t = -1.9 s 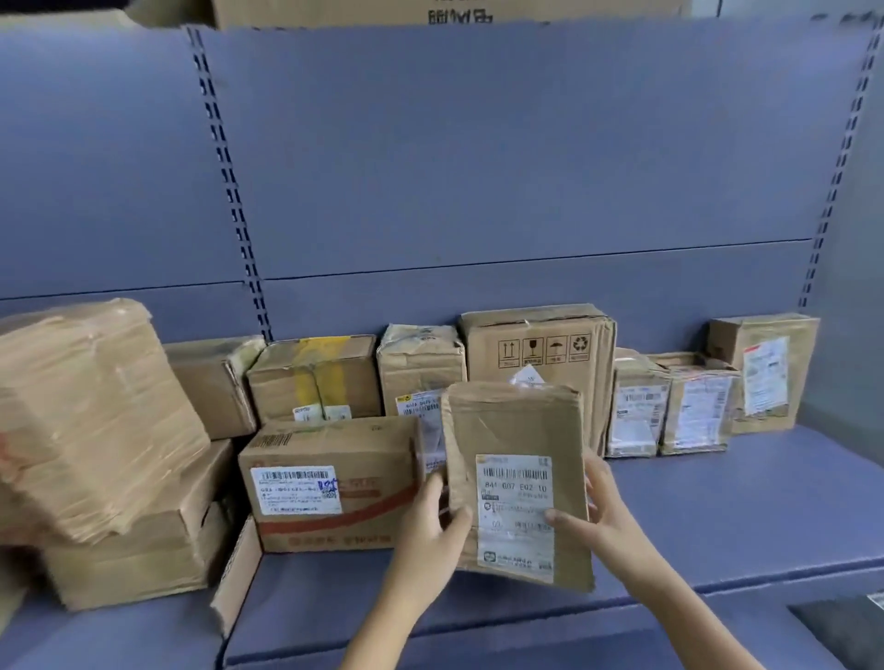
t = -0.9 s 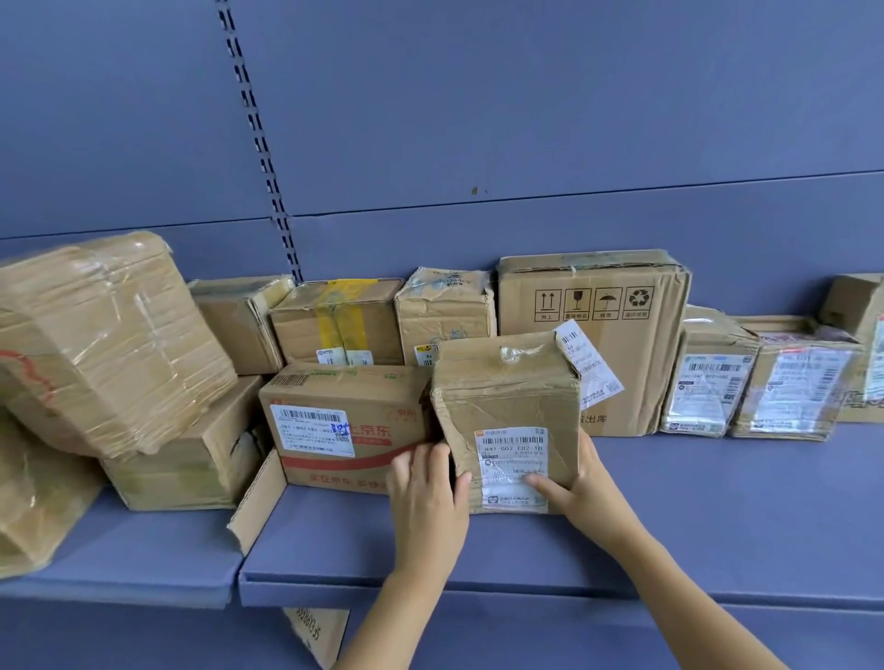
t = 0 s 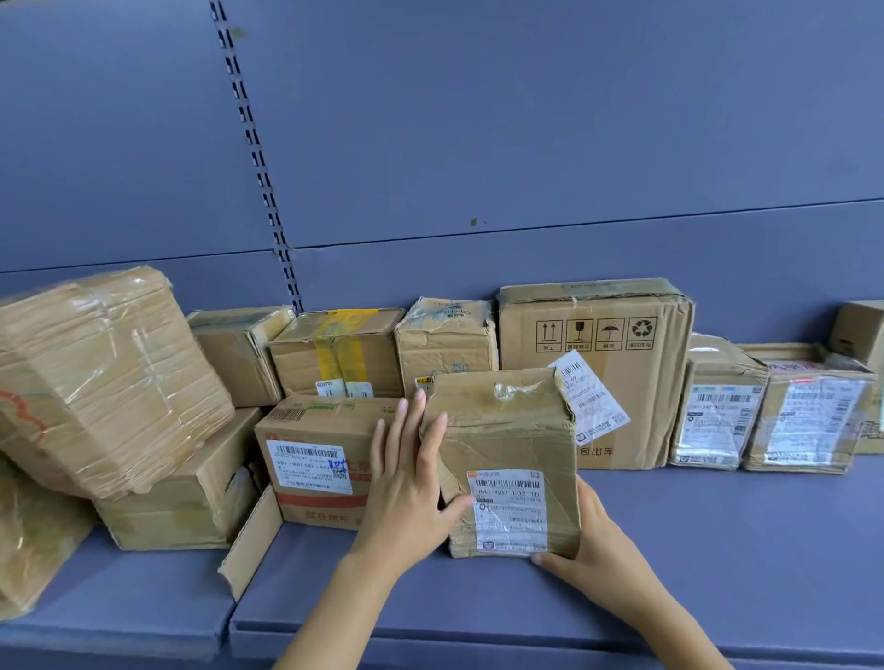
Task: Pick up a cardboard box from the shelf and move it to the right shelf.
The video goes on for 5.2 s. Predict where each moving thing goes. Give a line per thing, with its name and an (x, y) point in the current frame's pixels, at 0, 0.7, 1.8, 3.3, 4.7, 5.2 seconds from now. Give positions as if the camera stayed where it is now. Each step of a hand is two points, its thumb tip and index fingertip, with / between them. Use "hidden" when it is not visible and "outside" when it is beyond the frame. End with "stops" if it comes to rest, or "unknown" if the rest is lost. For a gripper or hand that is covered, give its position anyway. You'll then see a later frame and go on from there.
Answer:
brown cardboard box with label marked 69: (35, 539) (35, 539) (35, 539) outside outside outside
left hand: (471, 493)/(440, 405) (472, 497)/(411, 406) outside outside outside outside
right hand: (532, 555)/(557, 461) (550, 550)/(592, 462) outside outside outside outside

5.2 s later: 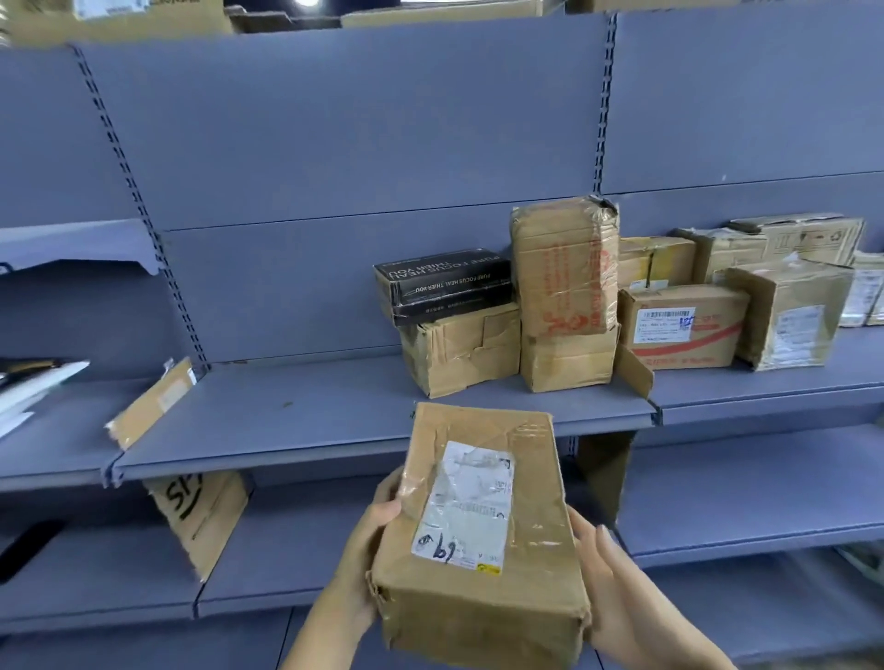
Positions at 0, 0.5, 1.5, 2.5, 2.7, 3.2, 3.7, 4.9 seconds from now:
brown cardboard box with label marked 69: (479, 532) (662, 563) outside outside outside outside outside outside
left hand: (419, 516)/(429, 472) (587, 505)/(576, 468) (750, 404)/(788, 418) outside outside outside outside (863, 333)/(863, 356)
right hand: (544, 512)/(528, 509) (719, 590)/(718, 519) outside outside outside outside outside outside

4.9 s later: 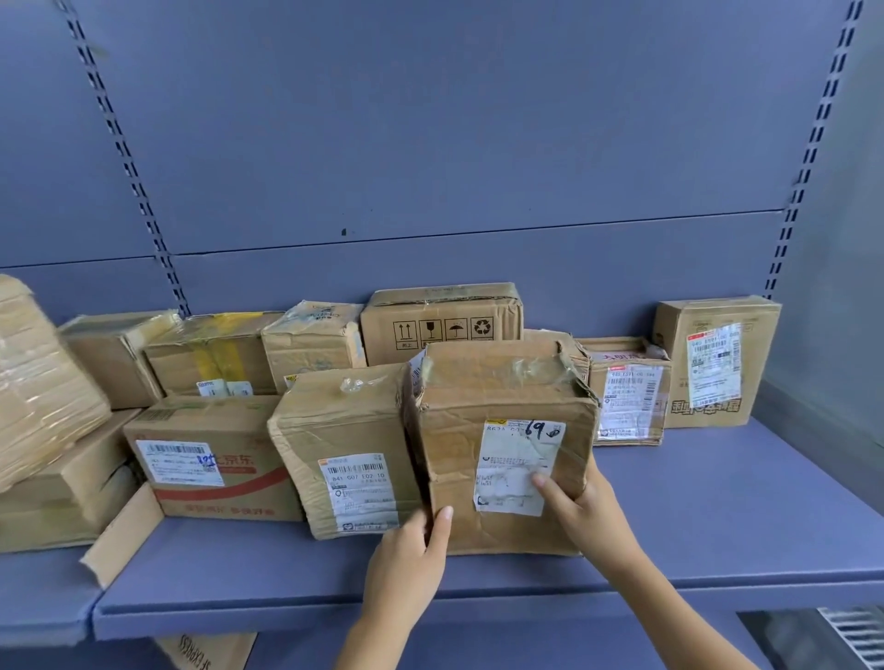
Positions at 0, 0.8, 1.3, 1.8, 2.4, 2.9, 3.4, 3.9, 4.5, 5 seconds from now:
brown cardboard box with label marked 69: (503, 448) (494, 425) stops
left hand: (445, 504)/(436, 544) (431, 497)/(419, 521) (431, 493)/(418, 519) (432, 500)/(435, 477) (412, 445)/(442, 396) (412, 442)/(443, 394) (383, 511)/(388, 437) (296, 530)/(301, 471) (237, 466)/(237, 420) (234, 446)/(224, 398)
right hand: (532, 472)/(539, 436) (520, 446)/(526, 415) (519, 445)/(522, 419) (550, 520)/(565, 469) (507, 557)/(525, 509) (495, 563)/(522, 502) (462, 590)/(479, 520) (343, 578)/(366, 512) (275, 567)/(328, 499) (267, 547)/(329, 548)

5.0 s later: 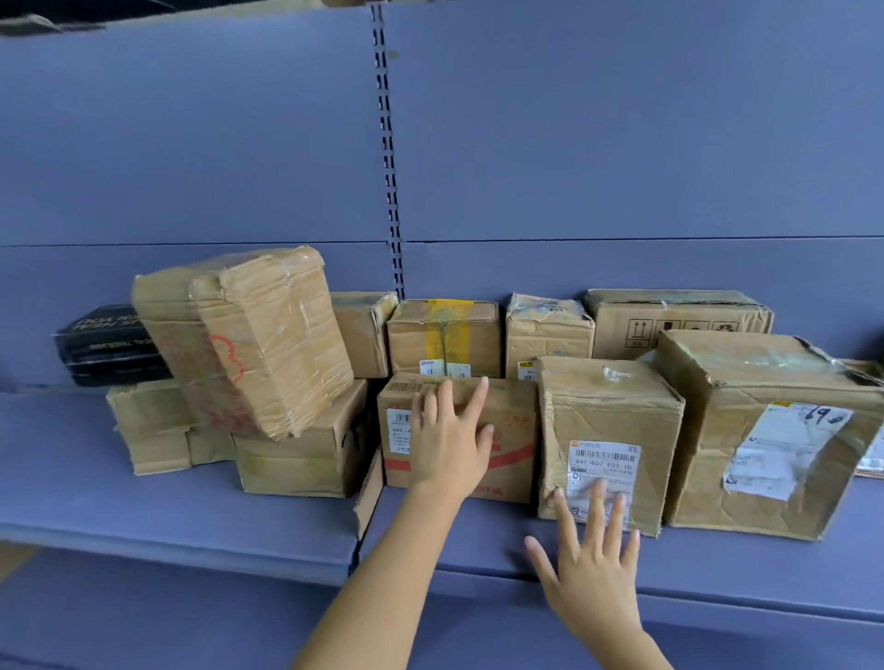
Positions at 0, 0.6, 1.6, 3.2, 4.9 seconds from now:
black box with gold lettering: (110, 345) (110, 345) (110, 345) (108, 325) (8, 331)
left hand: (487, 421)/(477, 375) (201, 597)/(141, 561) (24, 478)/outside (77, 357)/(107, 305) outside/(38, 341)
right hand: (536, 521)/(561, 534) (245, 616)/(303, 527) (45, 532)/(122, 467) (101, 341)/(115, 325) (51, 324)/(87, 305)

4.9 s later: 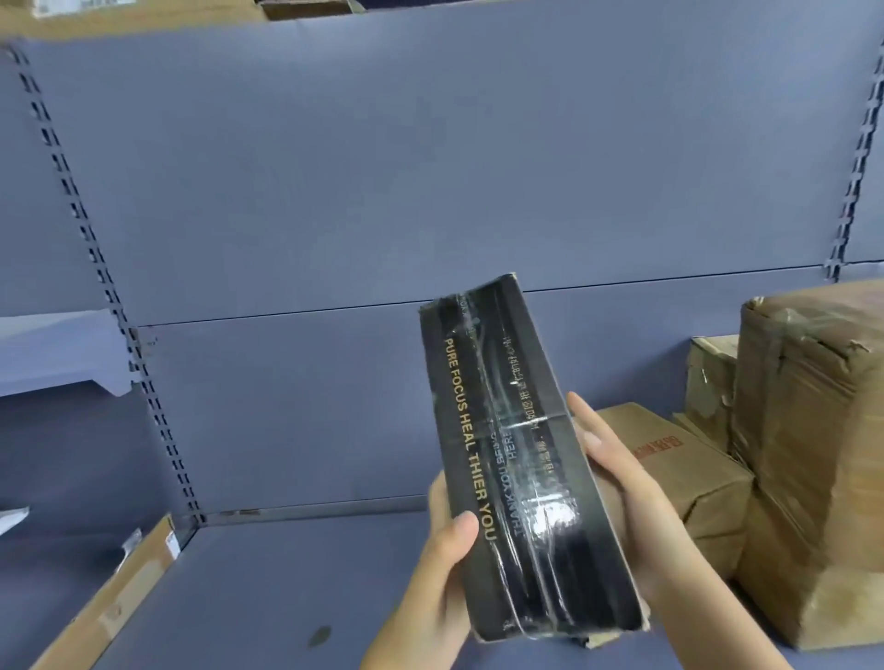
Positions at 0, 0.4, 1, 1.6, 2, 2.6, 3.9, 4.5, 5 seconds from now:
black box with gold lettering: (529, 463) (491, 440) (540, 468) (525, 472) outside hidden hidden hidden outside
left hand: (506, 561)/(491, 466) (544, 542)/(391, 421) (509, 485)/(487, 440) (475, 498)/(478, 459) outside unknown
right hand: (575, 438)/(553, 396) (518, 539)/(511, 437) (573, 478)/(570, 417) (554, 484)/(573, 434) outside unknown

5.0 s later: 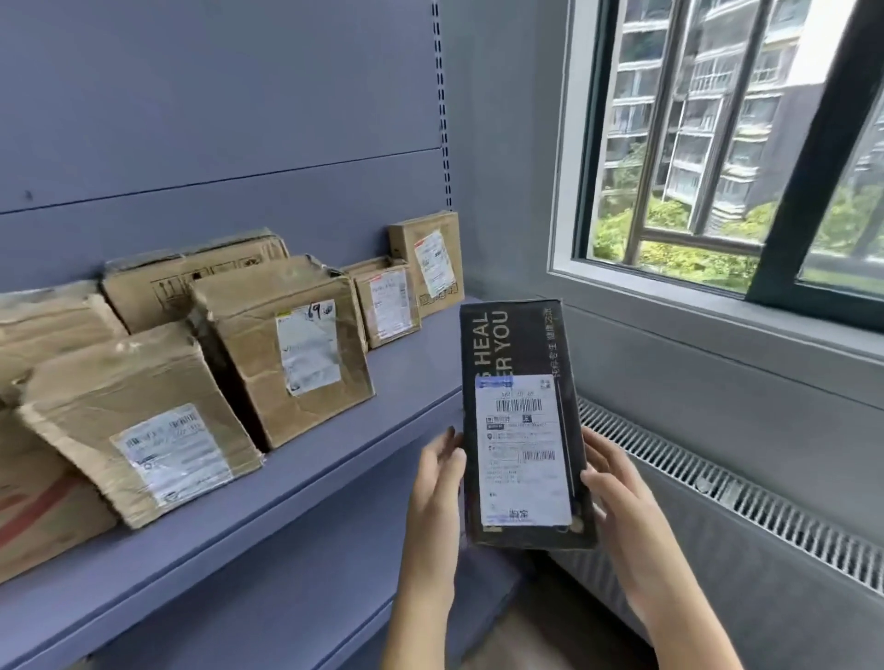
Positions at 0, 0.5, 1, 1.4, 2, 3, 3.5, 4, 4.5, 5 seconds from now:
black box with gold lettering: (525, 423) (459, 323) (410, 333) (391, 338) (373, 336) (354, 313) (359, 311) (367, 304) (365, 323) (365, 323)
left hand: (461, 446)/(473, 429) (430, 333)/(433, 327) (402, 350)/(404, 333) (403, 368)/(403, 347) (378, 274)/(362, 248) (333, 259)/(337, 250) (327, 255)/(339, 246) (358, 241)/(330, 212) (320, 345)/(265, 319) (59, 568)/outside
right hand: (580, 476)/(568, 426) (496, 361)/(493, 317) (465, 349)/(453, 310) (463, 355)/(447, 324) (441, 363)/(431, 327) (410, 357)/(406, 344) (412, 359)/(399, 340) (408, 349)/(407, 311) (388, 361)/(388, 324) (185, 504)/(191, 424)

